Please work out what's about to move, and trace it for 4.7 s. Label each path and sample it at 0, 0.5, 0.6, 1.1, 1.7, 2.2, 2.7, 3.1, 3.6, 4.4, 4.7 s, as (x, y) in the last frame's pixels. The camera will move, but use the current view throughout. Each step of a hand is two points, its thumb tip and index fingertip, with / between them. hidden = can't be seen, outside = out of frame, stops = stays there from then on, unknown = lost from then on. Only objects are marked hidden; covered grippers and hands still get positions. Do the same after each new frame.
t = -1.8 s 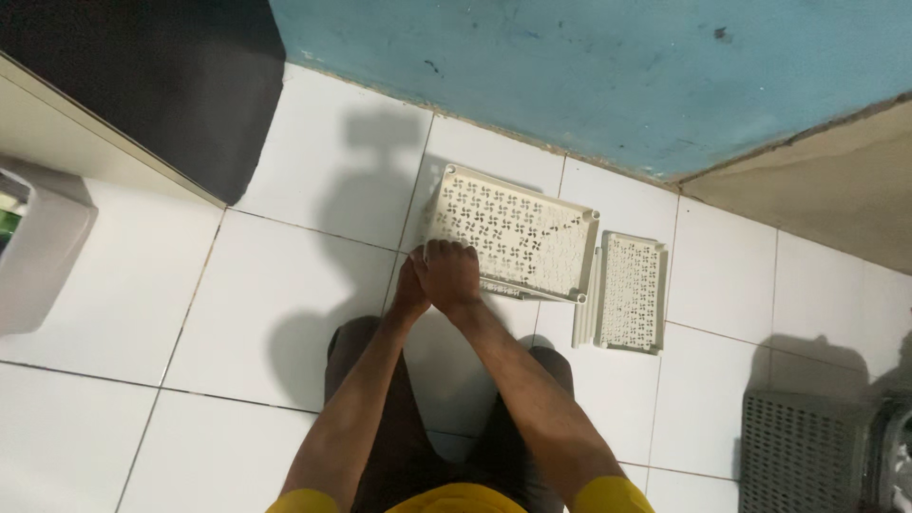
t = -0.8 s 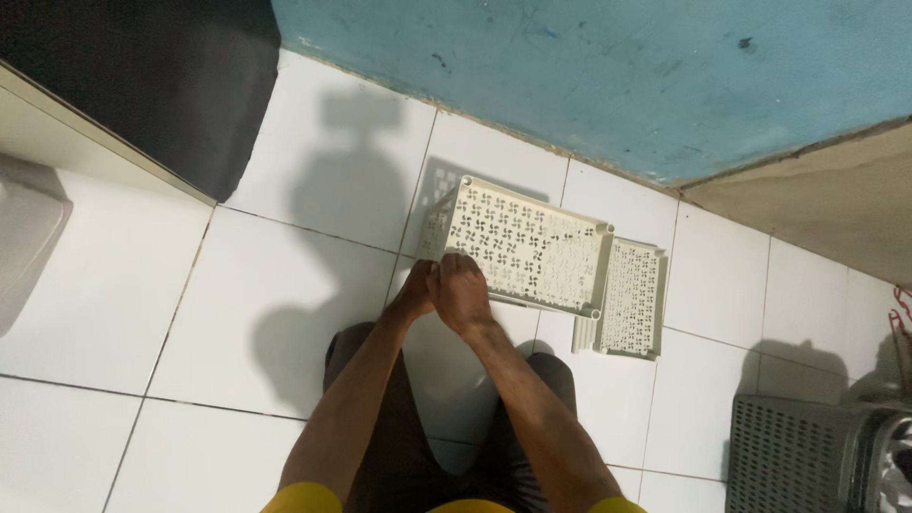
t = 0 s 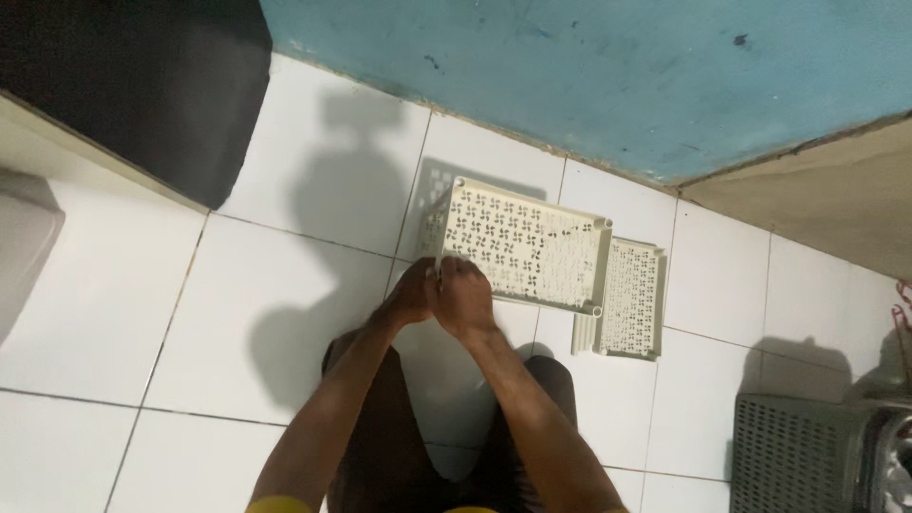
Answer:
cream perforated plastic tray: (523, 247) (521, 251) (520, 257) (518, 261) (513, 261) (513, 253) (487, 237) (473, 248) (454, 263) (456, 277) (472, 273)
left hand: (446, 287)/(440, 279) (420, 191)/(426, 181) (433, 181)/(442, 179) (445, 181)/(453, 194) (447, 196)/(450, 192) (437, 132)/(434, 128) (605, 233)/(581, 204) (602, 242)/(584, 222) (599, 239)/(576, 238) (599, 242)/(572, 254) (611, 245)/(573, 250)
right hand: (430, 271)/(443, 272) (464, 184)/(483, 175) (451, 177)/(470, 176) (441, 177)/(452, 187) (442, 173)/(454, 184) (650, 237)/(640, 232) (572, 236)/(580, 211) (547, 234)/(551, 221) (525, 233)/(517, 229) (523, 236)/(518, 245) (533, 230)/(530, 245)

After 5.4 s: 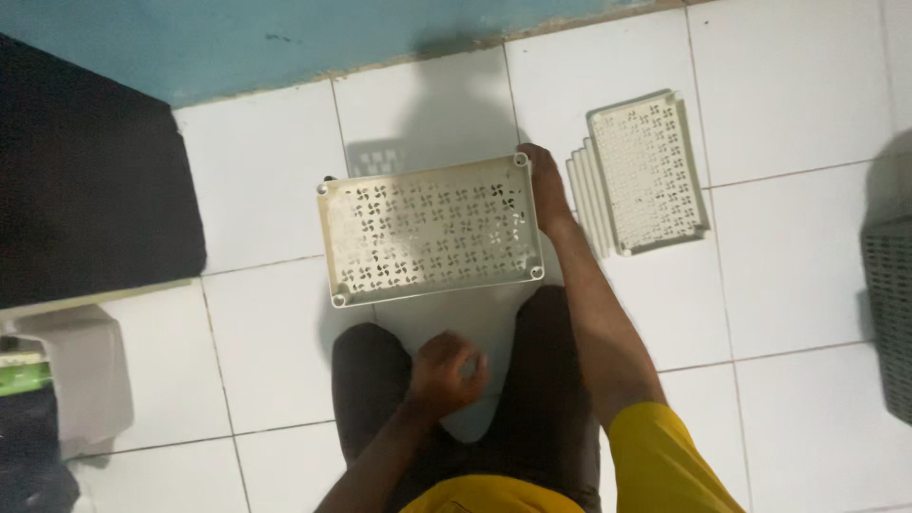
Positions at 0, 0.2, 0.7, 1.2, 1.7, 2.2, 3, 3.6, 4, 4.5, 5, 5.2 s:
cream perforated plastic tray: (432, 229) (430, 226) (426, 218) (430, 193) (437, 197) (431, 223) (416, 217) (419, 222) (403, 228) (428, 286) (448, 272) (452, 268)
left hand: (482, 354)/(473, 353) (514, 308)/(492, 274) (544, 258)/(535, 244) (522, 256)/(524, 243) (543, 281)/(538, 254) (543, 287)/(542, 262) (510, 270)/(530, 256) (521, 280)/(520, 261) (343, 301)/(304, 294) (326, 283)/(320, 272) (370, 240)/(367, 233) (384, 210)/(390, 225)
right hand: (515, 168)/(522, 150) (568, 212)/(557, 218) (521, 241)/(534, 252) (481, 265)/(503, 256) (460, 287)/(483, 275) (467, 292)/(488, 280) (447, 294)/(469, 283) (469, 284)/(479, 275) (454, 295)/(481, 288) (498, 314)/(516, 303) (549, 249)/(576, 239) (558, 241)/(565, 237)

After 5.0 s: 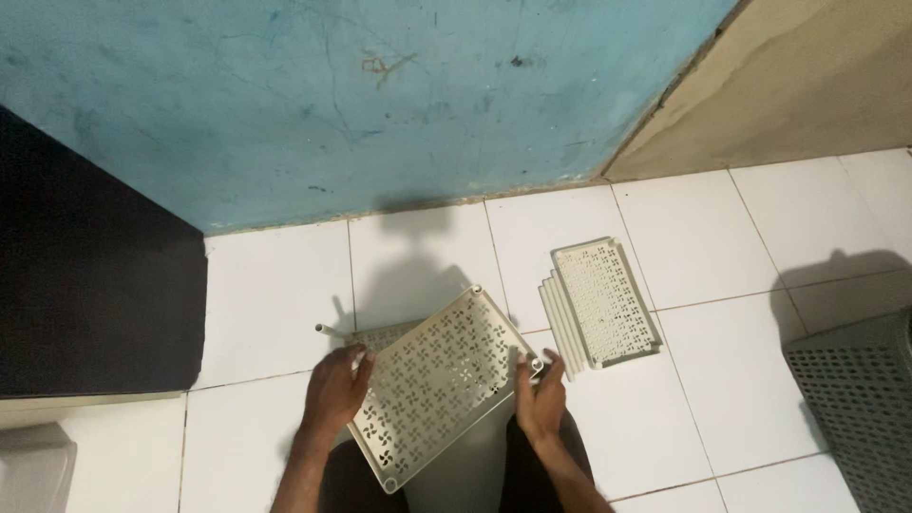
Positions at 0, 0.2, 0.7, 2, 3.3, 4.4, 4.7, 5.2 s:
cream perforated plastic tray: (436, 385) (440, 381) (443, 383) (458, 395) (546, 388) (643, 275) (614, 303) (610, 301)
cream perforated plastic tray: (406, 370) (406, 370) (405, 363) (418, 393) (444, 407) (442, 372) (443, 355) (441, 366)
cream plastic tube: hidden (341, 424) (354, 454) (390, 487) (411, 469) (392, 452) stops
left hand: (370, 354)/(363, 350) (379, 330)/(381, 345) (452, 318)/(461, 285) (480, 307)/(488, 317) (502, 343)/(501, 341) (505, 317)/(490, 312) (487, 325)/(462, 276) (444, 420)/(440, 381)
right hand: (524, 356)/(543, 349) (530, 350)/(533, 350) (539, 345)/(536, 343) (497, 304)/(522, 293) (482, 326)/(485, 319) (743, 320)/(716, 336) (702, 338)/(689, 360) (657, 341)/(652, 355)

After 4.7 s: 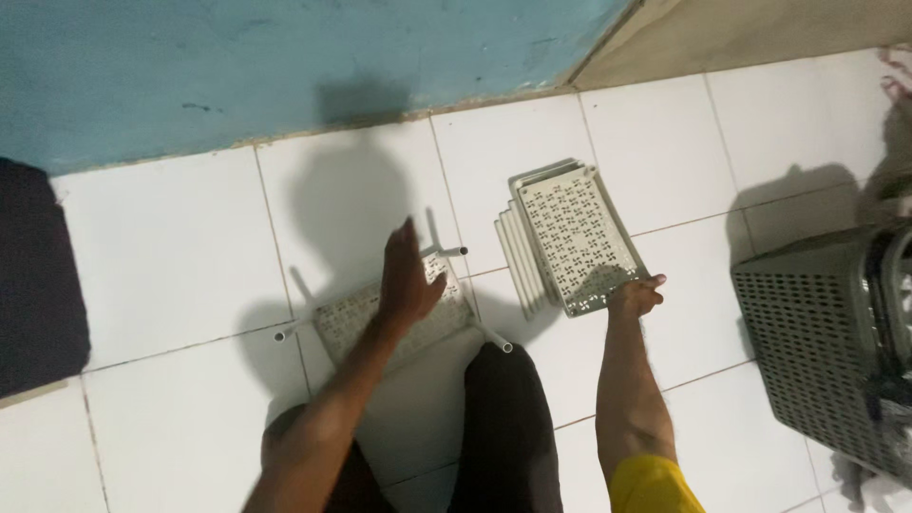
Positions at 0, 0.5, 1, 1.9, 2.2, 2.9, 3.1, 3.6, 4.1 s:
cream perforated plastic tray: (395, 316) (393, 315) (389, 305) (382, 298) stops
cream plastic tube: (493, 336) (490, 334) (482, 332) (477, 319) (477, 319) (476, 326) (479, 328) (520, 299) (497, 287)
cream plastic tube: (341, 420) (340, 411) (321, 387) (306, 375) stops
left hand: (445, 277)/(412, 221) (400, 371)/(394, 331) (374, 358)/(386, 319) (372, 345)/(382, 308) (374, 348)/(379, 308) (443, 334)/(424, 291) (442, 331)/(429, 290) (440, 332)/(429, 292) (436, 342)/(427, 295)
right hand: (668, 274)/(649, 293) (622, 276)/(614, 289) (610, 273)/(612, 273) (620, 270)/(619, 270) (635, 270)/(661, 282) (461, 316)/(457, 324) (459, 314)/(459, 330) (517, 294)/(507, 278) (483, 275)/(495, 273)

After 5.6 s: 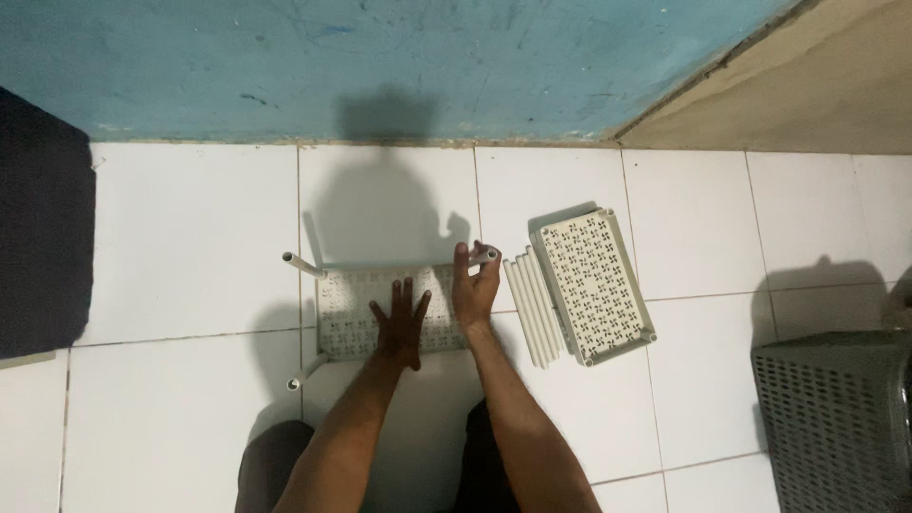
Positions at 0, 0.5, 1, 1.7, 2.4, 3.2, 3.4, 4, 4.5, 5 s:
cream plastic tube: (482, 258) (479, 267) (478, 260) (509, 303) (510, 316) (499, 320) stops
cream plastic tube: (308, 370) (308, 370) (308, 370) (308, 370) (308, 370) (296, 385) (296, 386) (301, 389) (293, 381) (330, 345)
left hand: (421, 369)/(426, 292) (418, 370)/(424, 293) (416, 370)/(423, 294) (414, 373)/(422, 296) (421, 376)/(423, 295) (326, 375)/(311, 353) (320, 367)/(317, 344) (323, 364)/(320, 342) stops
right hand: (461, 248)/(470, 249) (462, 259)/(458, 276) (466, 258)/(470, 260) (498, 300)/(505, 299) (506, 314)/(520, 313) (294, 394)/(293, 369) (294, 393)/(294, 372) (315, 392)/(302, 378) (304, 383)/(300, 362) (342, 339)/(336, 332)

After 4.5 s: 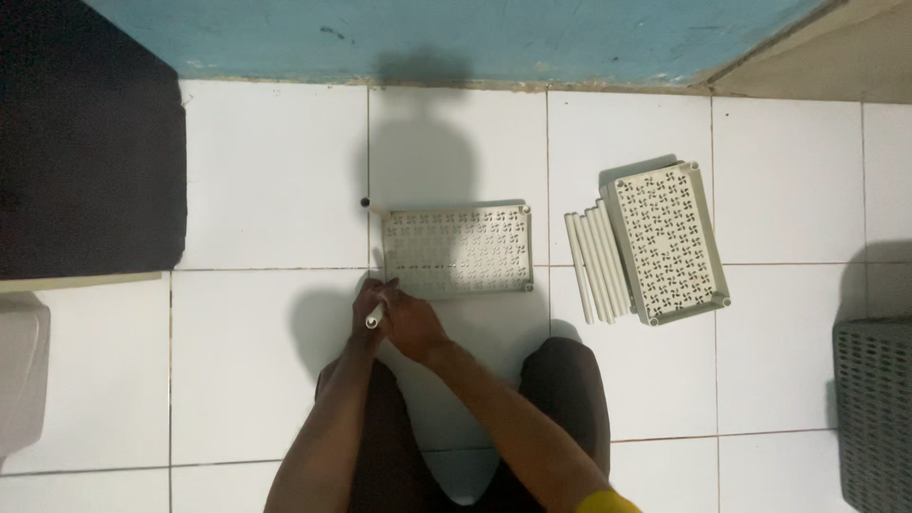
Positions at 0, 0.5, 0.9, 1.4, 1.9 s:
cream plastic tube: (376, 313) (418, 282) (576, 262) (576, 273) (563, 277)
left hand: (395, 300)/(395, 284) (400, 302)/(397, 288) (405, 304)/(399, 286) (408, 287)/(385, 254) (387, 252)/(361, 241)
right hand: (386, 317)/(382, 297) (426, 277)/(420, 270) (563, 273)/(579, 270) (558, 281)/(582, 271) (454, 239)/(465, 227)

